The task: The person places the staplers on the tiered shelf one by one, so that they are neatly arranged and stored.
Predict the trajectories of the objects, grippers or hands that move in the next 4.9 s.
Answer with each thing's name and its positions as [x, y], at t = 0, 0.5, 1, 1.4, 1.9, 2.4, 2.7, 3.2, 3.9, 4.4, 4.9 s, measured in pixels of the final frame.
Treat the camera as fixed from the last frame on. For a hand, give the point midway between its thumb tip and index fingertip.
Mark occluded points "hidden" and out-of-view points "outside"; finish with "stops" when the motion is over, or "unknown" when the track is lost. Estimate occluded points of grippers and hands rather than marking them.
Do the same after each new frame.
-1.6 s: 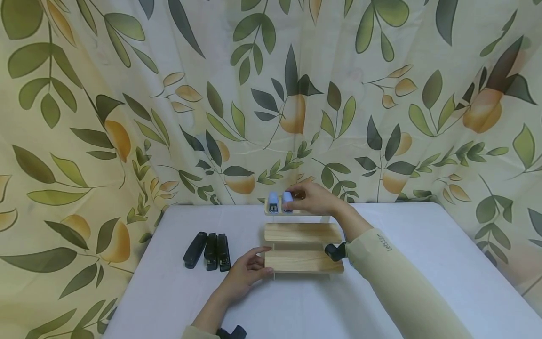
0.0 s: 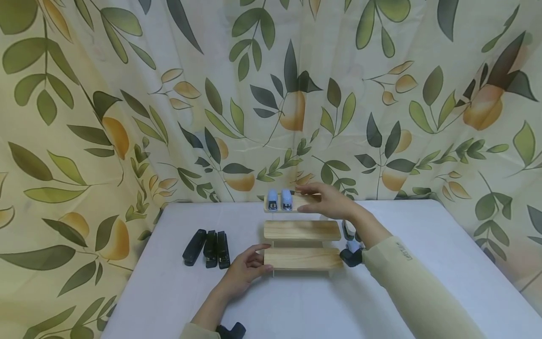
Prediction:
right hand: [306, 198] [317, 200] [327, 200] [334, 201] [341, 203] [347, 211] [348, 216] [353, 226] [358, 235] [360, 243] [359, 246]

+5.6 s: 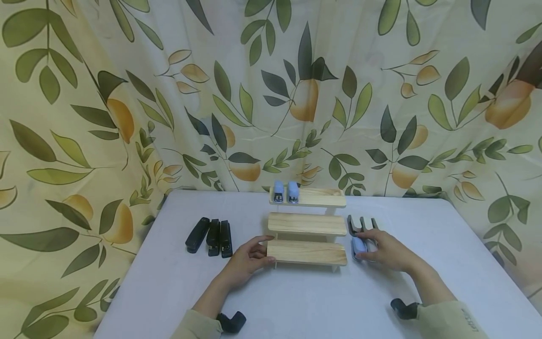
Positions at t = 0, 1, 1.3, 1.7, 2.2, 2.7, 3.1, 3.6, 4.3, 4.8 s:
small blue stapler: [359, 248] [358, 249] [358, 248] [358, 248] [359, 247] [360, 241] [360, 237] [363, 231] [364, 223] [362, 213]
right hand: [363, 245] [362, 248] [362, 248] [362, 247] [364, 244] [364, 239] [365, 236] [366, 229] [367, 220] [367, 212]

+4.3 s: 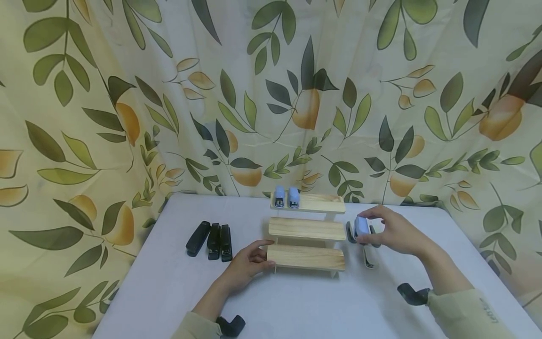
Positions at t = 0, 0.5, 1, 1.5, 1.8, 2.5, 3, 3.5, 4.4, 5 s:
small blue stapler: [362, 229] [360, 219] [351, 210] [342, 204] [336, 202] [322, 199] [316, 198] [312, 197] [308, 197] [307, 197]
right hand: [365, 227] [365, 219] [356, 209] [347, 205] [342, 202] [327, 199] [322, 199] [317, 198] stops

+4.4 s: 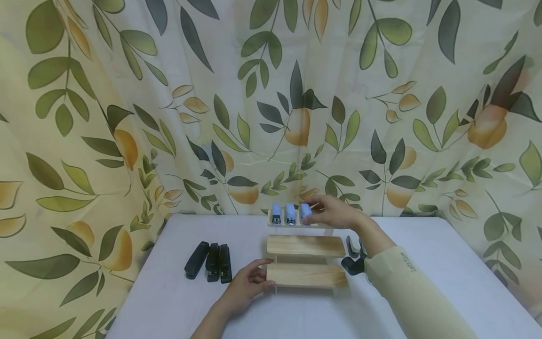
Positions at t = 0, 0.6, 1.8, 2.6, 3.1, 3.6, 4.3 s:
right hand: [311, 212] [310, 212] [316, 211] [330, 212] [340, 215] [350, 220] [362, 234]

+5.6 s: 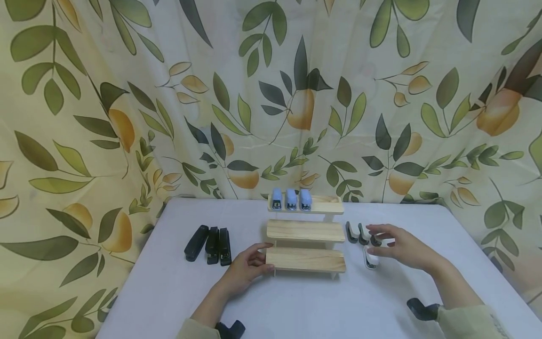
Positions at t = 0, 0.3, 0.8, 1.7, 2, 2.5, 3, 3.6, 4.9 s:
small white stapler: [371, 258] [371, 258] [371, 258] [370, 256] [370, 256] [370, 256] [371, 257] [370, 256] [372, 243]
right hand: [374, 239] [377, 244] [379, 250] [378, 253] [377, 252] [376, 253] [376, 254] [376, 252] [377, 240]

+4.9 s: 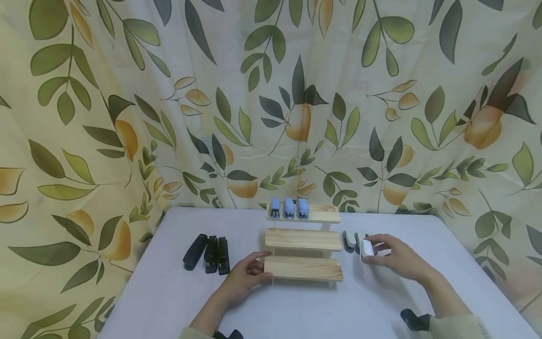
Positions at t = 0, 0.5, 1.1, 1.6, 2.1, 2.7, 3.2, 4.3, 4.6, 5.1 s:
small white stapler: [367, 250] [366, 241] [360, 234] [356, 226] [351, 220] [344, 215] [339, 211] [330, 208] [327, 207] [323, 207]
right hand: [373, 249] [371, 240] [364, 232] [362, 225] [357, 218] [351, 215] [345, 211] [337, 207] [334, 207] [330, 206]

